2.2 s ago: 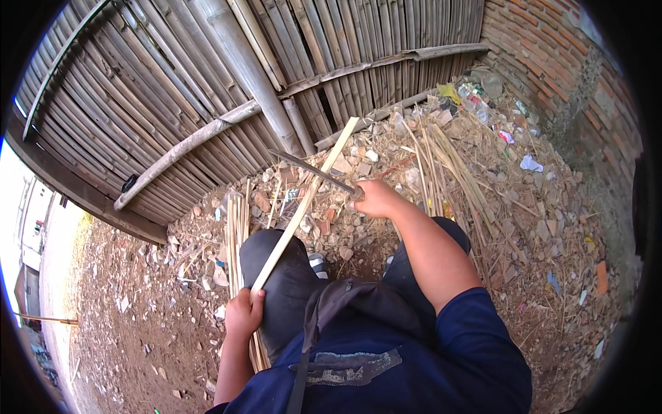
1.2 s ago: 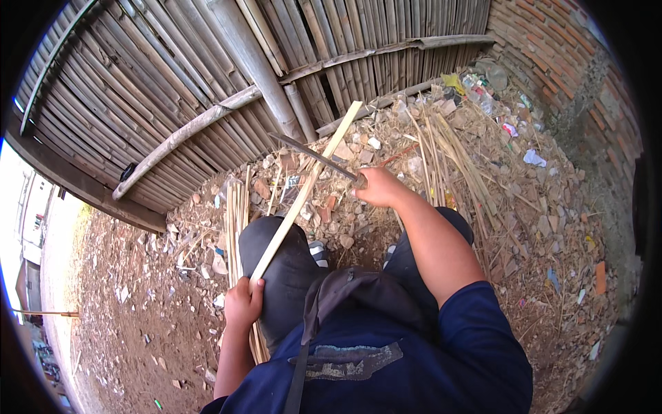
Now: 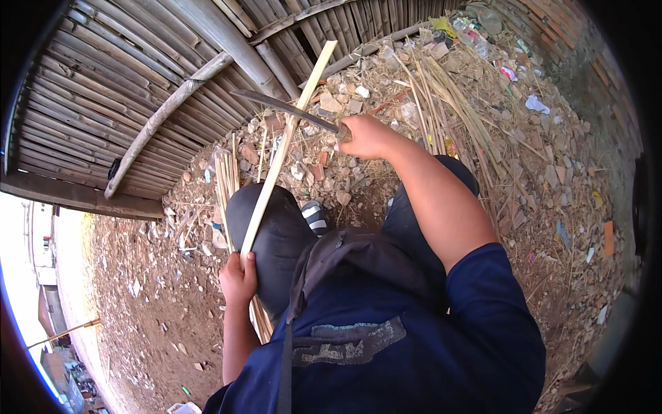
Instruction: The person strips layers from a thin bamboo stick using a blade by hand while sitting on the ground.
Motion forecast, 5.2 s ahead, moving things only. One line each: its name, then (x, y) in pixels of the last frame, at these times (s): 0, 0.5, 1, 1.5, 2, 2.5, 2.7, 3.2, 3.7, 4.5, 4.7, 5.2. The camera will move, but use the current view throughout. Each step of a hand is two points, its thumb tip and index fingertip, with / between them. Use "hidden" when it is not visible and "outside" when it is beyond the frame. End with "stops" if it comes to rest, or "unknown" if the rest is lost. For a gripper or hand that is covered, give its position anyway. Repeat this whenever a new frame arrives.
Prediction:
thin pale bamboo strip: (274, 171) (278, 172) (286, 164) stops
dark metal machete: (295, 111) (296, 131) (315, 99) (317, 108) (314, 109) (320, 93) (295, 135) (312, 109) (315, 104) (306, 115) stops
right hand: (340, 149)/(344, 133) (351, 153)/(350, 139) (362, 132)/(360, 122) (360, 141)/(358, 131) (354, 142)/(357, 133) (359, 133)/(361, 121) (348, 159)/(347, 147) (351, 142)/(352, 130) (356, 137)/(357, 125) (353, 144)/(354, 130) (354, 145)/(355, 126) (350, 146)/(353, 124)

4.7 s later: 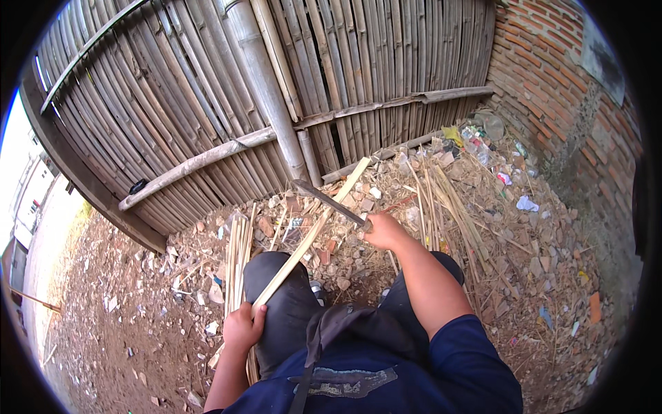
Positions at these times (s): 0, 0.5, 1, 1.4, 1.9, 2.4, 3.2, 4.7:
dark metal machete: (334, 205) (332, 202) (332, 201) (332, 201) (332, 201) (332, 200) (331, 200) (340, 191)

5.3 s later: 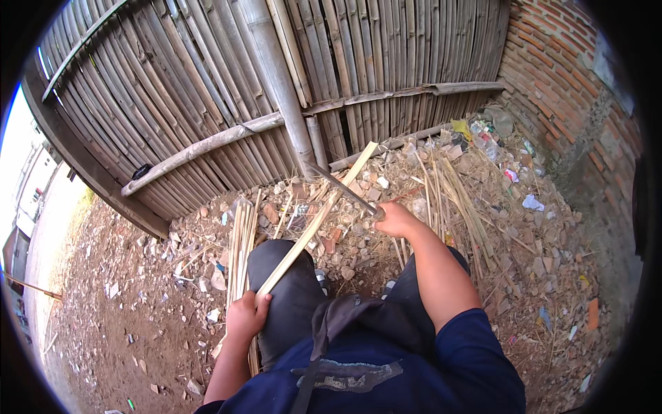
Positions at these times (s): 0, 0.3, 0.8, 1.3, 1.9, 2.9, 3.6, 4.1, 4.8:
dark metal machete: (345, 190) (324, 217) (335, 199) (341, 194) stops
right hand: (374, 226)/(377, 215) (368, 241)/(368, 229) (368, 233)/(369, 218) (370, 230)/(375, 213) (371, 232)/(374, 212) (370, 231)/(373, 214) (369, 229)/(372, 213) (369, 229)/(372, 211) (373, 225)/(375, 212)

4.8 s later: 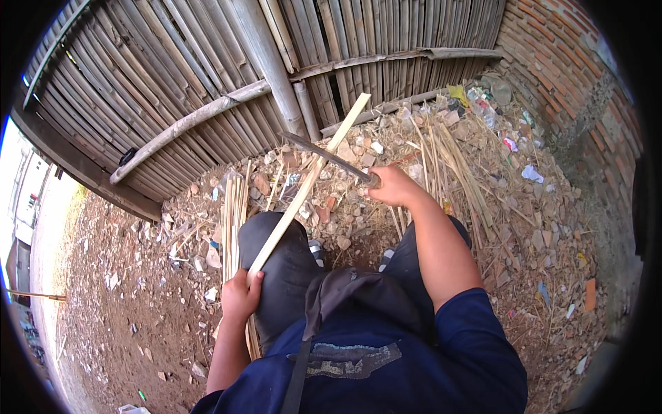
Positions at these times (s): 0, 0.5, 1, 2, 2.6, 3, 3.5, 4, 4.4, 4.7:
dark metal machete: (331, 157) (323, 174) (328, 165) (328, 165) (330, 161) (337, 155) (307, 202) (328, 161) (321, 170) (321, 169)
right hand: (368, 192)/(371, 179) (370, 202)/(367, 193) (371, 197)/(371, 192) (370, 190)/(373, 182) (366, 196)/(367, 187) (370, 194)/(371, 185) (361, 213)/(355, 203) (368, 196)/(366, 184) (365, 201)/(362, 191) (363, 201)/(364, 193)

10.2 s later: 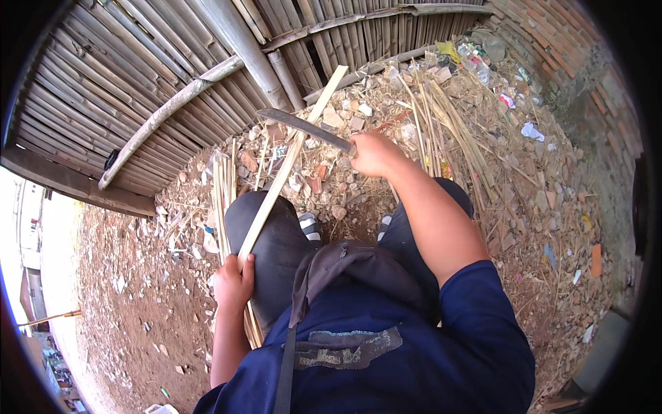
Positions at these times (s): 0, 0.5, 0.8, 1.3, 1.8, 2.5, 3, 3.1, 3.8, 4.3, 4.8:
dark metal machete: (309, 128) (311, 123) (286, 175) (294, 154) (320, 116) (315, 122) (291, 168) (289, 167) (298, 146) stops
right hand: (360, 159)/(355, 148) (357, 158)/(363, 149) (341, 183)/(343, 174) (346, 170)/(349, 160) (358, 150)/(362, 141) (356, 157)/(359, 145) (346, 179)/(344, 166) (345, 177)/(343, 165) (348, 169)/(349, 158) stops

